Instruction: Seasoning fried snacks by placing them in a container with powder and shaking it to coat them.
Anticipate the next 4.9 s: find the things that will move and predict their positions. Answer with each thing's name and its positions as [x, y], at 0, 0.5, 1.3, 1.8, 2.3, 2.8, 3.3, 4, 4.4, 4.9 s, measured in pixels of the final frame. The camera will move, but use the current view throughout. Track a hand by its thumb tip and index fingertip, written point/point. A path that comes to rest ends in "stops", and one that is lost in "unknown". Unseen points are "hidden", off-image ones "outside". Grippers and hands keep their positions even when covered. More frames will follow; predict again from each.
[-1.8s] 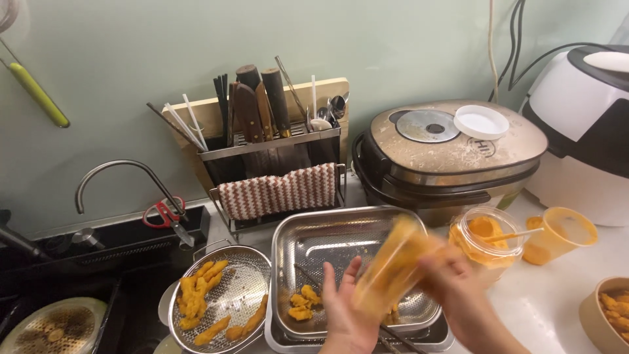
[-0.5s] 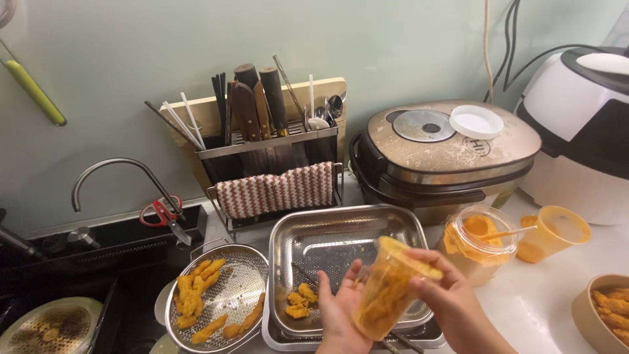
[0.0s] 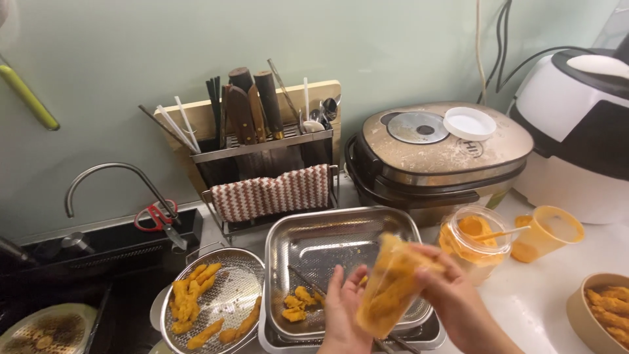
clear plastic shaker cup: [392, 287] [429, 297] [443, 277] [344, 267] [315, 280] [525, 302] outside [607, 293] [622, 304] [623, 310]
round powder-coated cup lid: [412, 254] [449, 277] [498, 306] stops
pair of long dark chopsticks: [316, 290] [316, 290] [316, 290] [316, 290] [447, 300] outside outside outside outside outside
left hand: [336, 265]/[367, 268] [438, 333]/[432, 299] [458, 309]/[436, 268] [363, 293]/[342, 249] [330, 305]/[310, 259] [534, 342]/[518, 279] outside/[628, 301] [621, 329]/[598, 286] outside/[611, 289] [613, 332]/[608, 285]
right hand: [417, 270]/[408, 252] [480, 229]/[434, 240] [522, 276]/[498, 279] [424, 301]/[409, 277] [375, 285]/[370, 279] outside outside outside outside outside

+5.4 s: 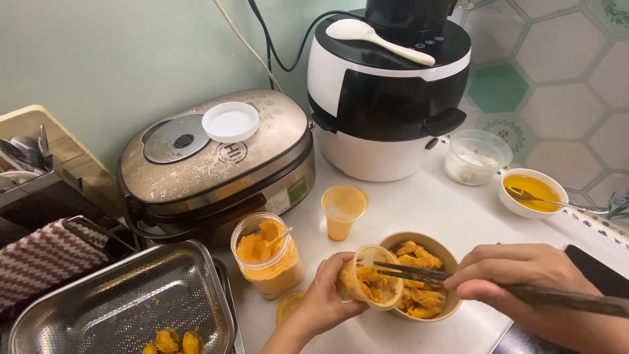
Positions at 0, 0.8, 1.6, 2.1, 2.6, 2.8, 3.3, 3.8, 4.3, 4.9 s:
clear plastic shaker cup: [371, 278] [356, 272] [349, 267] [380, 284] [352, 270] [360, 272] [377, 283] [364, 255] [355, 265] [383, 274]
pair of long dark chopsticks: [501, 288] [528, 266] [531, 263] [505, 301] [536, 271] [540, 275] [505, 304] [511, 262] [526, 257] [461, 297]
long seasoned fried snack piece: hidden hidden hidden hidden hidden hidden hidden [369, 263] [413, 246] [419, 246]
left hand: [368, 306]/[357, 257] [361, 303]/[349, 259] [357, 292]/[336, 253] [377, 307]/[365, 261] [357, 294]/[336, 256] [364, 297]/[342, 256] [381, 304]/[361, 258] [372, 279]/[353, 240] [362, 288]/[340, 247] [386, 299]/[371, 252]
right hand: [461, 312]/[448, 298] [495, 264]/[491, 256] [509, 247]/[500, 256] [460, 309]/[450, 290] [518, 251]/[511, 264] [505, 257]/[511, 272] [461, 316]/[449, 294] [484, 251]/[478, 258] [507, 245]/[499, 243] [425, 310]/[421, 298]

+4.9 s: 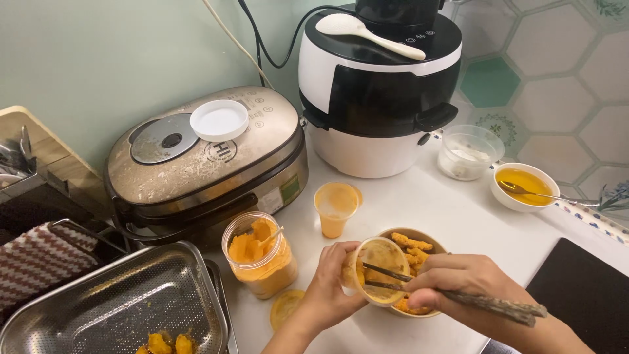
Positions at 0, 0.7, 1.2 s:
clear plastic shaker cup: [376, 270] [356, 268] [378, 271]
pair of long dark chopsticks: [452, 292] [521, 254] [445, 286]
left hand: [379, 296]/[364, 248] [359, 291]/[341, 249] [370, 287]/[360, 246]
right hand: [418, 305]/[413, 294] [537, 230]/[519, 240] [402, 280]/[408, 279]

